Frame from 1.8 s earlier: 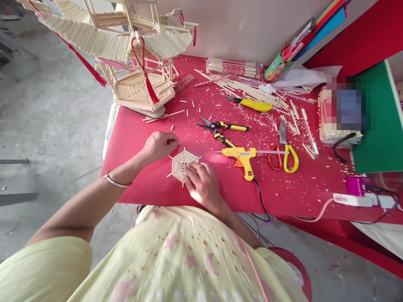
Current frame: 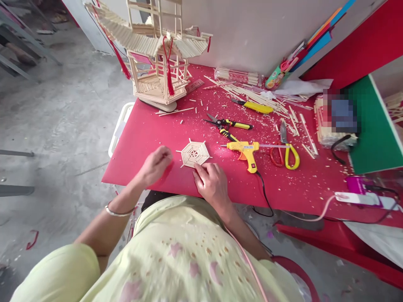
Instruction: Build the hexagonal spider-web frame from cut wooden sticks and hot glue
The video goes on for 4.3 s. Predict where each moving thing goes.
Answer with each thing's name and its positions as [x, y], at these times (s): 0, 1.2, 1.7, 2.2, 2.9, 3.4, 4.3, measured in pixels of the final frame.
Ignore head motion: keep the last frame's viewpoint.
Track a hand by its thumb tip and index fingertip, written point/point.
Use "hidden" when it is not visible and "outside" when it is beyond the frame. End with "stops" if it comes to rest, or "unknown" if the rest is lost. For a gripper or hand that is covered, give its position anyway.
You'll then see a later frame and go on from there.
left hand: [171, 156]/[170, 160] [163, 157]/[166, 141] unknown
right hand: [196, 173]/[195, 164] [197, 173]/[195, 164] [198, 173]/[195, 164] [199, 173]/[196, 164] [188, 152]/[184, 144] [203, 148]/[198, 158] [208, 167]/[208, 170]

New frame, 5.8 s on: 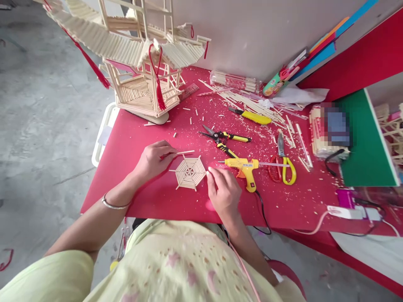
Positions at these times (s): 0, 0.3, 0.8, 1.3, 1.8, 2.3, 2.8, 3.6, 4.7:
left hand: [175, 153]/[178, 154] [176, 155]/[178, 156] [179, 155]/[181, 157] [178, 155]/[180, 157] [173, 155]/[175, 155] [174, 158]/[176, 161] stops
right hand: [209, 175]/[209, 168] [205, 179]/[205, 171] [205, 179]/[204, 172] [205, 179]/[204, 173] [205, 181]/[203, 176] stops

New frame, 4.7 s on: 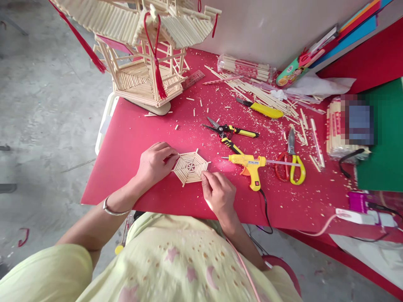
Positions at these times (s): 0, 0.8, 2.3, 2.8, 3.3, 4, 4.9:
thin wooden stick: [183, 154] [183, 155] [177, 141] [182, 117] [179, 115] [179, 116] [191, 123]
black and yellow cutting pliers: [225, 132] [225, 132] [225, 132] [225, 132] [225, 132] [194, 138] [201, 141]
left hand: [176, 154]/[178, 156] [176, 154]/[178, 157] [167, 145]/[169, 146] [175, 124]/[174, 127] [170, 124]/[171, 127] [163, 130]/[165, 131] [177, 138]/[179, 145]
right hand: [204, 177]/[202, 173] [204, 177]/[202, 173] [227, 148]/[233, 130] [242, 140]/[233, 114] [244, 136]/[242, 107] [209, 154]/[202, 127] [211, 153]/[206, 132]

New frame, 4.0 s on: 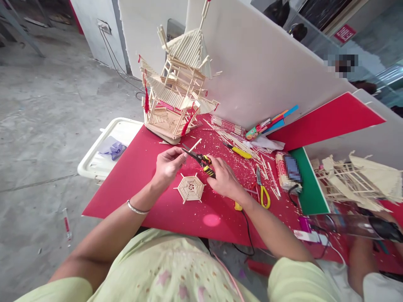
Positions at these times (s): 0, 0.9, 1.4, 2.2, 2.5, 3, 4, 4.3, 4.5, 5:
thin wooden stick: [193, 148] [199, 153] [199, 158] [199, 156] [201, 158] [199, 154] [194, 149] stops
short cut wooden stick piece: hidden hidden hidden hidden hidden hidden [199, 156] [204, 163] stops
black and yellow cutting pliers: [204, 163] [207, 165] [208, 169] [209, 168] [213, 175] [213, 185] [221, 154] stops
left hand: [190, 154]/[187, 155] [196, 160]/[193, 166] [197, 167]/[196, 168] [197, 164]/[194, 168] [199, 166]/[196, 169] [209, 165]/[208, 145] [205, 159]/[201, 159] [209, 166]/[205, 165] [212, 170]/[207, 168] [209, 167]/[205, 167]
right hand: [210, 175]/[207, 156] [210, 176]/[208, 160] [212, 178]/[209, 164] [217, 180]/[210, 163] [217, 190]/[211, 181] [220, 207]/[200, 196] [236, 168]/[236, 164] [258, 193]/[257, 191] [247, 197]/[244, 195] [256, 189]/[253, 186]

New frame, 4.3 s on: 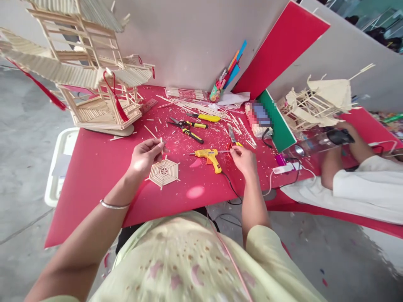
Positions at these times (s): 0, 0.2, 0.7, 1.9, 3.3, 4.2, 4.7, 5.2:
short cut wooden stick piece: [161, 143] [164, 145] [163, 146] [162, 143] [152, 141] stops
red and yellow handled scissors: [234, 140] [234, 140] [234, 142] [235, 144] [168, 149] stops
left hand: [167, 144]/[165, 145] [169, 147]/[167, 147] [167, 144]/[166, 146] [165, 142]/[163, 142] [155, 139]/[158, 143] [154, 142]/[159, 145] stops
right hand: [232, 150]/[231, 149] [221, 159]/[219, 158] [227, 147]/[226, 146] [218, 150]/[230, 138] [169, 155]/[167, 141] [168, 157]/[167, 144] stops

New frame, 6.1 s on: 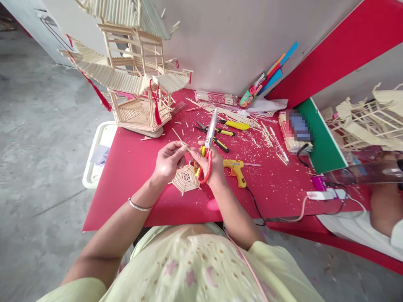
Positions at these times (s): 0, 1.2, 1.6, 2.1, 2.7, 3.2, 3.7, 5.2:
short cut wooden stick piece: [186, 147] [185, 150] [185, 152] [184, 152] [184, 152] [184, 149] [184, 150] [182, 164]
red and yellow handled scissors: [207, 148] [199, 163] [195, 160] [193, 162] [193, 160] [203, 157] [195, 161] [271, 185]
left hand: [189, 147]/[185, 147] [189, 150]/[185, 152] [189, 151]/[185, 153] [188, 150]/[185, 151] [189, 150]/[185, 152] [188, 148]/[185, 149] [188, 149]/[187, 149] [184, 165]/[182, 166]
right hand: [193, 150]/[198, 139] [195, 169]/[198, 158] [192, 169]/[194, 156] [194, 167]/[192, 160] [192, 167]/[191, 159] [200, 163]/[203, 151] [193, 167]/[194, 156] [202, 192]/[196, 186]

